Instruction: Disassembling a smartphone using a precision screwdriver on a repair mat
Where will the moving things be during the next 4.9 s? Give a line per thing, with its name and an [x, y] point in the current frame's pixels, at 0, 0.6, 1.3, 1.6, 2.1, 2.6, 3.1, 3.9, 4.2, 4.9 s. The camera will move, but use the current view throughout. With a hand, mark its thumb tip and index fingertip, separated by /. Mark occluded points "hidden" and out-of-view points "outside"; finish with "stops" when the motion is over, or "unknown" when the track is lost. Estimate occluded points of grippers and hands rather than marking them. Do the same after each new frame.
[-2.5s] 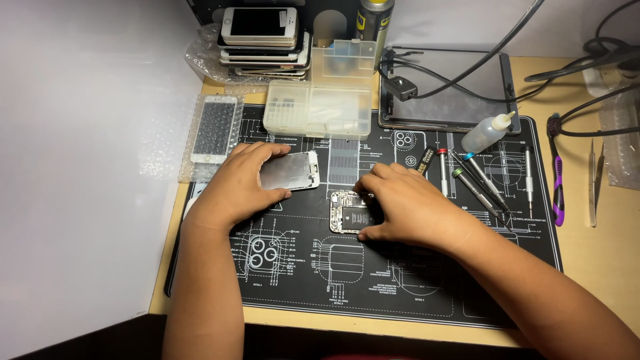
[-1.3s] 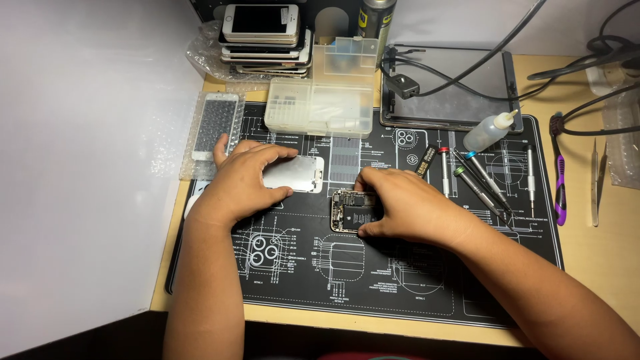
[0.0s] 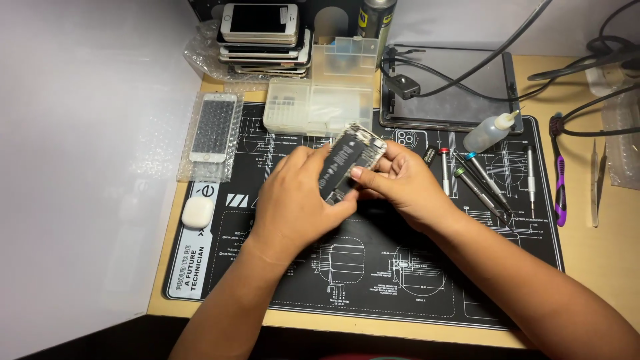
opened phone body with battery: [348, 166] [280, 112] stops
white-framed phone screen assembly: hidden [304, 202] [304, 202] [306, 202] [305, 201] [314, 188] [342, 194] stops
red-capped precision screwdriver: [445, 173] [445, 173] [442, 180] [441, 184] [437, 170] [409, 153] [417, 152] [401, 168] [399, 166] [404, 159]
left hand: [357, 199]/[330, 149] [303, 129]/[262, 122] [307, 141]/[275, 114] [298, 235]/[299, 184] [293, 227]/[290, 187] [302, 194]/[312, 169] [336, 195]/[334, 181] [344, 194]/[338, 178] stops
right hand: [348, 170]/[353, 151] [354, 178]/[354, 167] [417, 176]/[435, 173] [453, 187]/[452, 196] [435, 182]/[455, 187] [406, 166]/[408, 156] [400, 164]/[471, 116] [383, 179]/[448, 141] [379, 181]/[442, 139] [385, 164]/[441, 129]

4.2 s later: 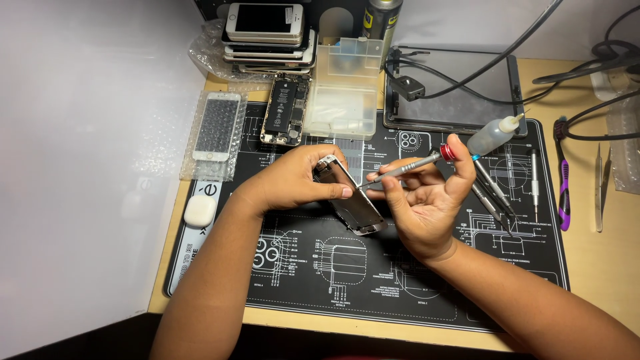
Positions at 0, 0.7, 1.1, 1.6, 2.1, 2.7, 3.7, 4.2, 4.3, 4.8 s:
red-capped precision screwdriver: [407, 168] [412, 161] [412, 160] [413, 157] [406, 156] [407, 151] [391, 161] [392, 176] [395, 172] [413, 163]
left hand: [351, 194]/[343, 180] [355, 194]/[347, 180] [353, 193]/[352, 177] [353, 194]/[349, 180] [351, 193]/[354, 179] [335, 200]/[317, 192] [332, 202]/[311, 195] [332, 200]/[311, 193] [332, 202]/[312, 194] [331, 202]/[315, 188]
right hand: [386, 183]/[450, 141] [392, 166]/[449, 131] [394, 167]/[448, 130] [395, 163]/[445, 127] [393, 164]/[439, 125] [391, 158]/[399, 143] [377, 161]/[375, 156] [375, 165]/[370, 165] [380, 161]/[373, 158] [393, 154]/[395, 152]

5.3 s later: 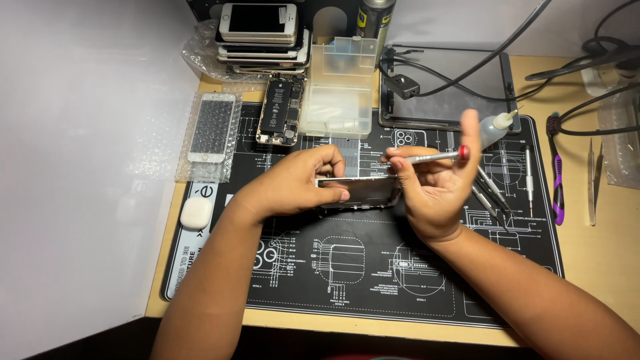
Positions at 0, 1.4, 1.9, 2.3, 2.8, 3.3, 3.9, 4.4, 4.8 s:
white-framed phone screen assembly: [358, 192] [361, 204] stops
red-capped precision screwdriver: [427, 158] [405, 168] [393, 167] [389, 165] [394, 170] [389, 168] [390, 165] [390, 163] [405, 159]
left hand: [345, 196]/[342, 178] [343, 209]/[356, 197] [345, 207]/[350, 202] [343, 207]/[347, 210] stops
right hand: [395, 159]/[470, 118] [385, 181]/[431, 129] [373, 181]/[409, 125] [374, 179]/[400, 125] [382, 186]/[407, 137] [384, 180]/[403, 127] [384, 176]/[402, 122] [378, 178]/[405, 119] [396, 173]/[437, 112]

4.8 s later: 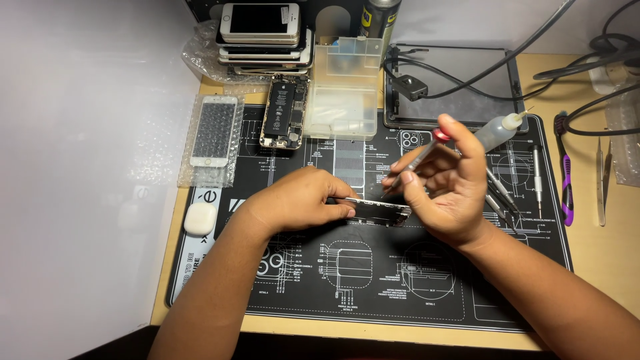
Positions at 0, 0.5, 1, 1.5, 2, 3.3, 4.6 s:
red-capped precision screwdriver: [414, 163] [422, 151] [416, 150] [412, 157] [403, 171] [439, 180] [425, 174]
right hand: [405, 177]/[447, 115] [405, 154]/[420, 147] [399, 150]/[414, 146] [389, 154]/[389, 153] [385, 164]/[382, 165] [417, 190]/[482, 152] [406, 188]/[457, 140]

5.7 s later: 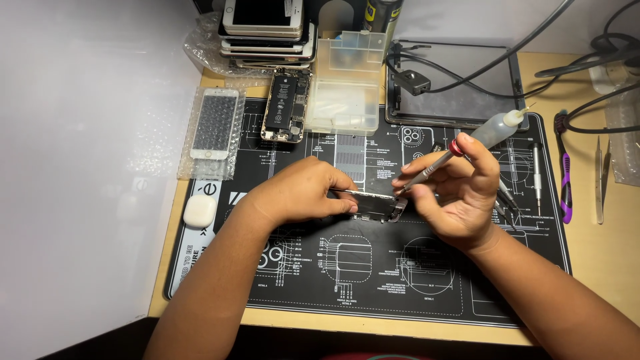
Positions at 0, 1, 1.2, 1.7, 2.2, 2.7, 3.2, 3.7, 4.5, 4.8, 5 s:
white-framed phone screen assembly: [369, 205] [369, 204] [369, 204] [368, 205] [368, 205] [368, 205] [368, 205] [364, 181] [362, 155] stops
red-capped precision screwdriver: [430, 170] [428, 141] [425, 140] [421, 142] [412, 164] [415, 162] [423, 159] [456, 163] [468, 186] [462, 184] [461, 184]
left hand: [354, 209]/[352, 209] [353, 210]/[353, 207] [353, 210]/[353, 207] [354, 208]/[353, 207] [353, 209]/[354, 208] [353, 209]/[352, 207] [352, 208]/[354, 207] [356, 196]/[361, 182] [382, 187]/[380, 179] [384, 186]/[379, 185] [381, 184]/[376, 181]
right hand: [412, 189]/[464, 133] [415, 147]/[422, 131] [410, 145]/[419, 134] [408, 147]/[415, 135] [390, 160]/[395, 158] [393, 160]/[395, 157] [399, 156]/[400, 153] [422, 156]/[459, 126] [436, 191]/[540, 184] [429, 189]/[526, 175] [428, 190]/[525, 176]

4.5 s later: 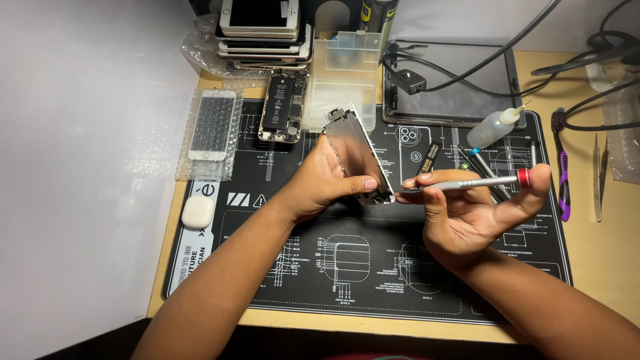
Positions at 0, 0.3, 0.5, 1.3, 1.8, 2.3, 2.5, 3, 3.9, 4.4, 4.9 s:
white-framed phone screen assembly: [358, 154] [359, 157] [358, 156] [356, 155] [356, 153] [354, 150] [355, 149] [355, 150] [352, 147] [326, 127] [332, 132]
red-capped precision screwdriver: [464, 184] [457, 183] [457, 182] [454, 179] [455, 174] [451, 164] [452, 162] [450, 162] [451, 159] [431, 151] [424, 148]
left hand: [378, 185]/[376, 178] [380, 185]/[375, 184] [377, 183]/[372, 180] [377, 183]/[371, 179] [374, 180]/[352, 157] [375, 172]/[349, 149] [375, 173]/[349, 149] [374, 174]/[345, 150] [373, 171]/[340, 149] [345, 158]/[317, 119] [351, 164]/[324, 124]
right hand: [433, 190]/[535, 181] [425, 188]/[520, 172] [424, 189]/[520, 174] [425, 186]/[517, 168] [422, 178]/[512, 158] [433, 174]/[505, 141] [432, 169]/[505, 138] [423, 167]/[496, 140] [432, 168]/[506, 134] [410, 158]/[419, 140] [405, 155]/[412, 145]

